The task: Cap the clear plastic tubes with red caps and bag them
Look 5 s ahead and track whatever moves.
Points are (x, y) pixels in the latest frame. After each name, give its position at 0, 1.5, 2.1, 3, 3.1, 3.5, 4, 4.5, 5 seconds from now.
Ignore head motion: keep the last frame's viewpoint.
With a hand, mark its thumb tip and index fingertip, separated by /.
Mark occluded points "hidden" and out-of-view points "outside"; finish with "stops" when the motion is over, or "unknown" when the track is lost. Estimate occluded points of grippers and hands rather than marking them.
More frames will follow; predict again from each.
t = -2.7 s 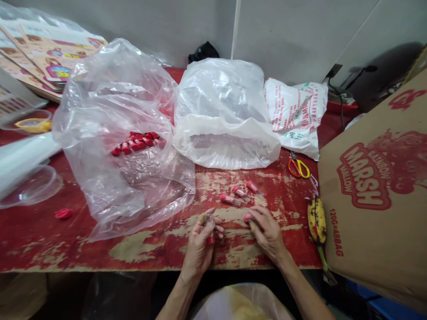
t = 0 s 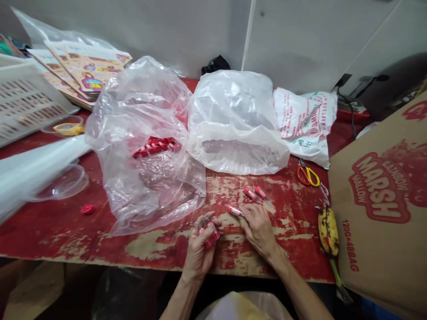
bunch of red-capped clear tubes: (211, 236) hidden (222, 219) (215, 206) stops
red-capped clear tube: (236, 212) (250, 219) (262, 219) (261, 221) (265, 221) (269, 224) (263, 223) (256, 222) (241, 201)
red-capped clear tube: (252, 195) (252, 195) (252, 195) (252, 195) (252, 195) (252, 195) (252, 195) (252, 195) (245, 201)
left hand: (214, 226)/(212, 214) (217, 211)/(221, 204) (225, 222)/(222, 202) (216, 222)/(220, 208) (215, 223)/(220, 209) (217, 226)/(224, 214) (218, 227)/(223, 218) (215, 229)/(221, 219) (214, 228)/(220, 219)
right hand: (244, 216)/(238, 206) (254, 222)/(254, 207) (259, 224)/(263, 212) (261, 224)/(263, 210) (266, 223)/(267, 209) (271, 220)/(269, 209) (259, 229)/(253, 217) (254, 225)/(253, 212) (244, 204)/(238, 194)

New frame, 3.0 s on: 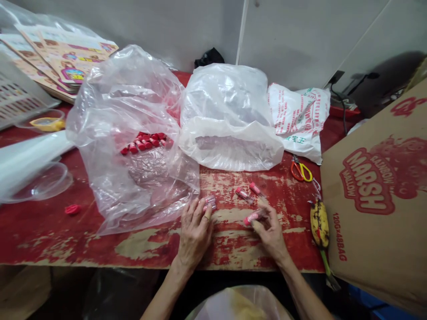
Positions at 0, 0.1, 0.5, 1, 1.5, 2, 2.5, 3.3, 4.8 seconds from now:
red-capped clear tube: (254, 217) (258, 217) (262, 221) (255, 220) (248, 219) (241, 180) stops
red-capped clear tube: (244, 196) (244, 196) (244, 196) (244, 196) (244, 196) (239, 198) (249, 203) (253, 215) (260, 214)
left hand: (210, 219)/(214, 205) (210, 220)/(214, 206) (211, 224)/(218, 212) (212, 224)/(217, 216) stops
right hand: (256, 220)/(257, 207) (260, 219)/(262, 205) (265, 216)/(263, 205) (253, 225)/(247, 214) (248, 221)/(248, 209) (238, 201)/(233, 191) (258, 204)/(251, 200) (259, 220)/(253, 209) (271, 208)/(269, 210)

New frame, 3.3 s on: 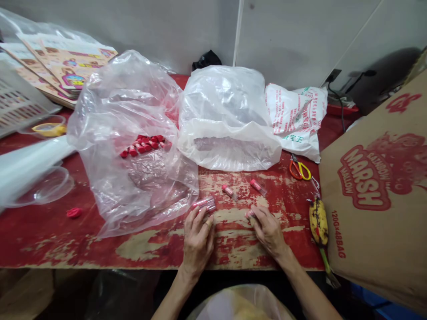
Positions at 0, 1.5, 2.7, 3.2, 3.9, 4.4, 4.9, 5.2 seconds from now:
red-capped clear tube: (252, 213) (258, 213) (253, 214) (240, 211) (221, 202) stops
red-capped clear tube: (258, 187) (258, 187) (258, 187) (258, 187) hidden hidden (258, 197) (263, 209)
right hand: (258, 219)/(253, 208) (269, 206)/(268, 210) (262, 208)/(261, 201) (246, 215)/(239, 204) (240, 192)/(235, 184) (249, 191)/(249, 180) (263, 198)/(262, 191) (262, 209)/(260, 202)

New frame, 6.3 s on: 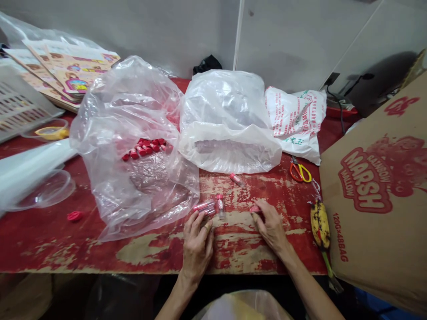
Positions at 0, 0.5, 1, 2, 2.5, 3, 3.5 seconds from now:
red-capped clear tube: (256, 210) (256, 210) (262, 210) (249, 213) (238, 189) (232, 188) (234, 192)
left hand: (209, 229)/(213, 223) (209, 230)/(213, 223) (209, 230)/(214, 223) (208, 230)/(213, 224) (207, 231)/(212, 224) (207, 223)/(207, 209) (205, 217)/(204, 202)
right hand: (256, 214)/(256, 202) (257, 215)/(258, 202) (267, 204)/(266, 199) (250, 216)/(247, 203) (234, 190)/(237, 185) (232, 188)/(232, 185) (233, 194)/(229, 184)

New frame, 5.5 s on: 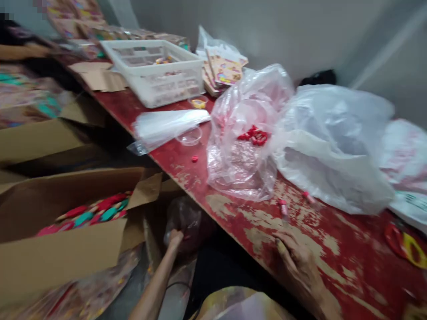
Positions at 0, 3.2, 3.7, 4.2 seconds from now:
right hand: (280, 242)/(272, 234) (273, 231)/(266, 230) (283, 206)/(273, 209) (302, 200)/(293, 202)

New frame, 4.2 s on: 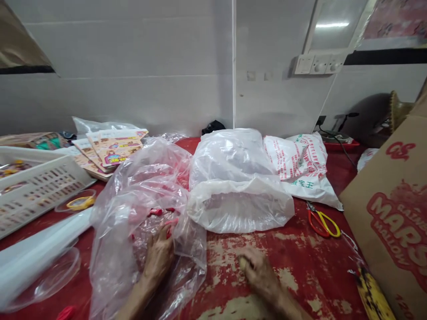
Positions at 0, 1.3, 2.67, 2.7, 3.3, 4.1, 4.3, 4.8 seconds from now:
red cap with pink stick: hidden (154, 269) outside outside outside (247, 300) (250, 285) (250, 285)
clear plastic tube: hidden hidden outside outside outside (255, 295) (260, 286) (260, 286)

